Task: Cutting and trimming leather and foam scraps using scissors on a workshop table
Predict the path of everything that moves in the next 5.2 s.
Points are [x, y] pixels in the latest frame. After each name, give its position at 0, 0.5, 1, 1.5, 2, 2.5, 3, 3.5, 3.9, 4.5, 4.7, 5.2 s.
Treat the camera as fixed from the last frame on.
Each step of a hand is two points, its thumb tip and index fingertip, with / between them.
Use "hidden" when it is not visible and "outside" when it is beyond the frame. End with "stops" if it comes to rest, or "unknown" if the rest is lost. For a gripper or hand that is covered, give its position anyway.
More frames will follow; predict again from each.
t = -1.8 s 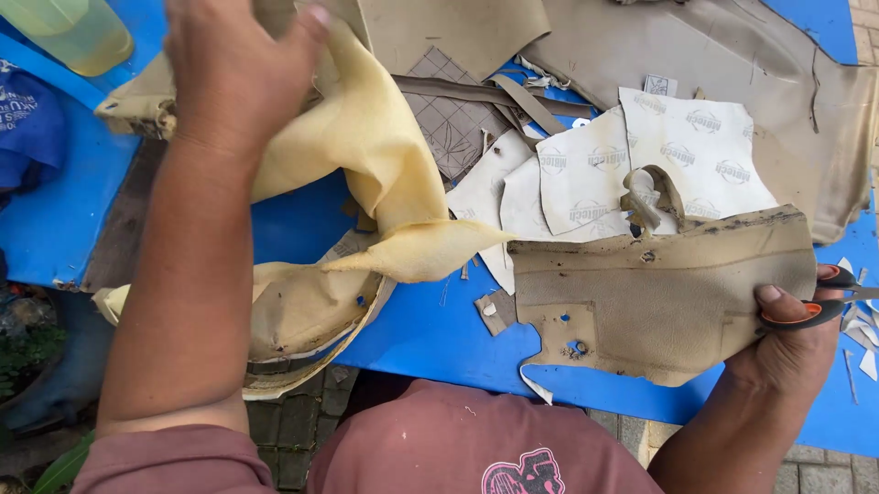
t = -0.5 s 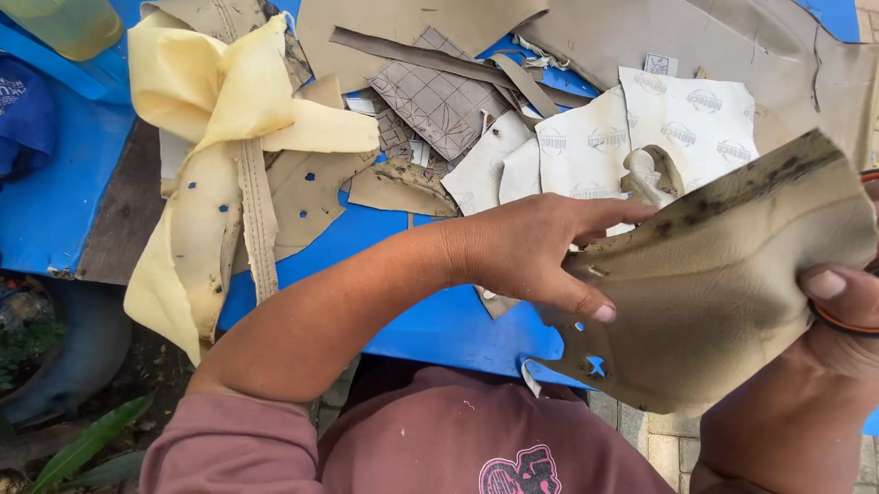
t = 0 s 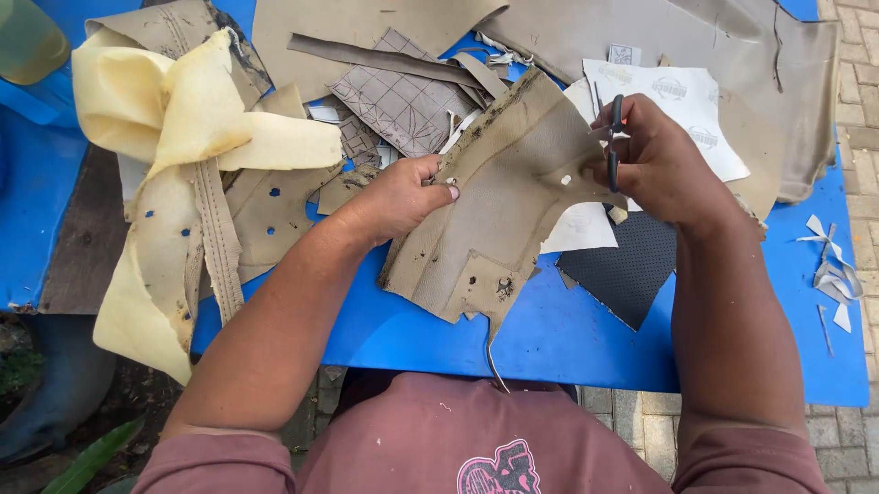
black and orange scissors: [608, 130] [615, 159] [606, 228] [635, 192] [678, 195] [684, 195] [589, 202] [659, 179] [703, 164] [708, 190] [679, 219] [622, 299]
tan leather piece with holes and white backing: [492, 199] [490, 192] [475, 173] [471, 128] [525, 238] [516, 211] [515, 244] [513, 220] [497, 178] [486, 201] [470, 205] [466, 192]
left hand: [456, 192]/[462, 192] [436, 178]/[438, 175] [511, 261]/[481, 219] [416, 168]/[443, 157] [477, 212]/[514, 187] [478, 179]/[495, 170] [477, 221]/[492, 214] [474, 186]/[493, 182] [452, 161]/[463, 153] [450, 237]/[481, 254] [437, 309]/[467, 258] [509, 280]/[503, 279]
right hand: [593, 174]/[604, 134] [594, 205]/[607, 202] [599, 279]/[624, 266] [620, 237]/[606, 228] [603, 234]/[610, 195] [617, 220]/[642, 201] [566, 216]/[600, 195] [613, 204]/[645, 187] [631, 194]/[661, 179] [689, 202]/[650, 218] [656, 253]/[630, 255] [601, 329]/[596, 323]

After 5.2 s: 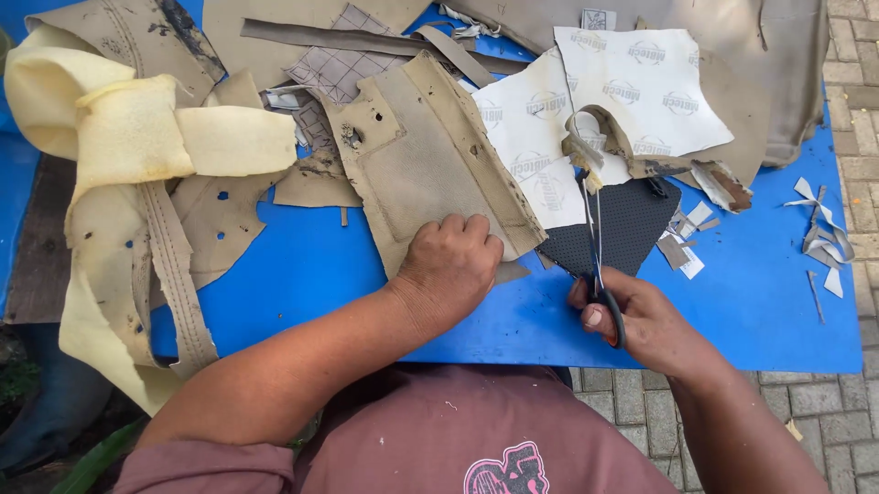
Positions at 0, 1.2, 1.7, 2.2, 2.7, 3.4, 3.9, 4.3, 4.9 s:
black and orange scissors: [599, 274] [547, 326] [530, 315] [530, 310] [531, 306] [527, 291] [523, 284] stops
tan leather piece with holes and white backing: [433, 172] [434, 171] [435, 183] [441, 186] [438, 185] [441, 186] [437, 189] [436, 186] [444, 172]
left hand: [483, 261]/[475, 260] [486, 235]/[487, 230] [504, 256]/[512, 262] [509, 259]/[519, 276] [508, 261]/[515, 293] [512, 272]/[516, 286] [507, 278]/[508, 286] [499, 265]/[500, 282] [504, 234]/[492, 219]
right hand: [577, 307]/[574, 301] [552, 367]/[532, 377] [520, 340]/[520, 367] [531, 347]/[521, 366] [529, 336]/[524, 362] [523, 312]/[523, 354] [522, 297]/[522, 345] [518, 296]/[525, 338] [513, 292]/[515, 341]

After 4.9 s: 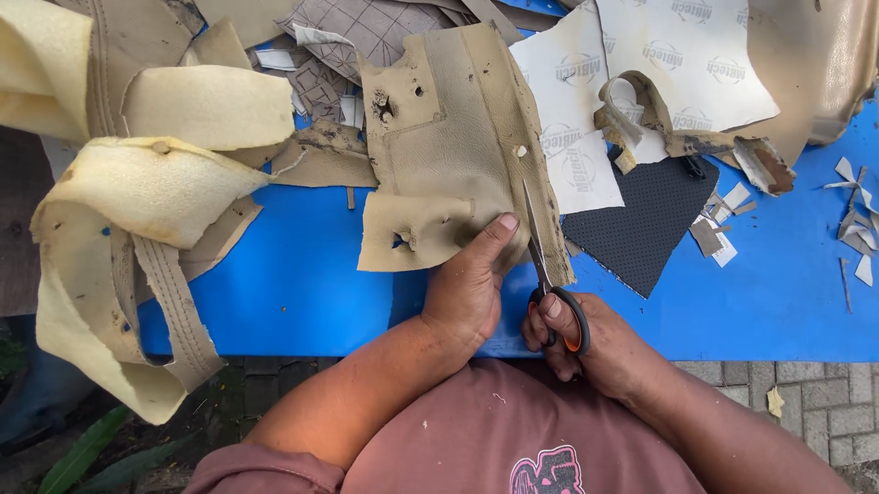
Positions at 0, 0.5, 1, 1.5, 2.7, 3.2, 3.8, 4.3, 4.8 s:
black and orange scissors: [544, 279] [540, 280] [534, 274] [531, 268] [626, 283] [590, 274] [580, 279] [588, 271] [584, 267]
tan leather piece with holes and white backing: [460, 154] [461, 166] [463, 167] [458, 164] [521, 231] [519, 137] [559, 137] stops
left hand: [526, 225]/[512, 207] [518, 228]/[516, 212] [512, 233]/[514, 258] [513, 241]/[510, 240] [432, 185]/[489, 166] [530, 208]/[492, 143] [554, 215]/[527, 107] [565, 217]/[533, 102] [568, 225]/[538, 114]
right hand: [538, 291]/[536, 340] [544, 313]/[530, 345] [541, 297]/[526, 338] [532, 282]/[523, 334] [634, 319]/[625, 350] [585, 316]/[559, 323] [590, 333]/[566, 339] [594, 327]/[555, 307] [587, 319]/[533, 285]

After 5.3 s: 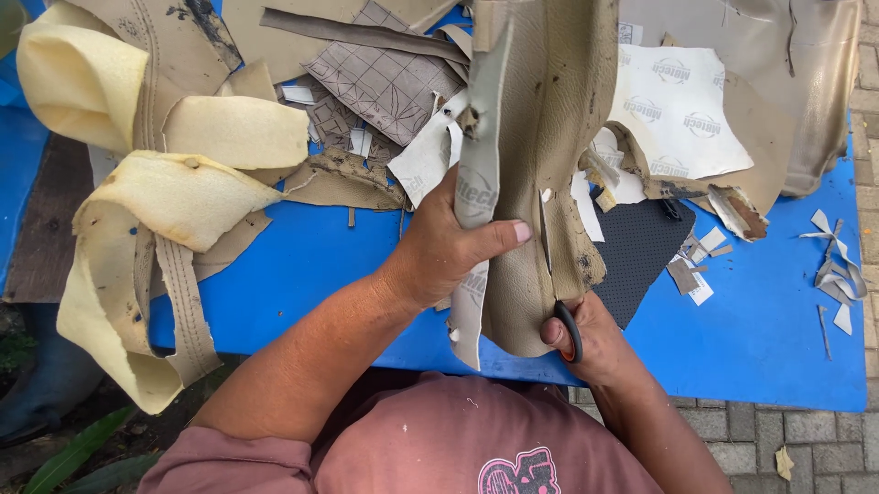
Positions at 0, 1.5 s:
black and orange scissors: [554, 285] [543, 268]
tan leather piece with holes and white backing: [529, 172] [507, 159]
left hand: [515, 235]/[500, 172] [520, 212]/[514, 171]

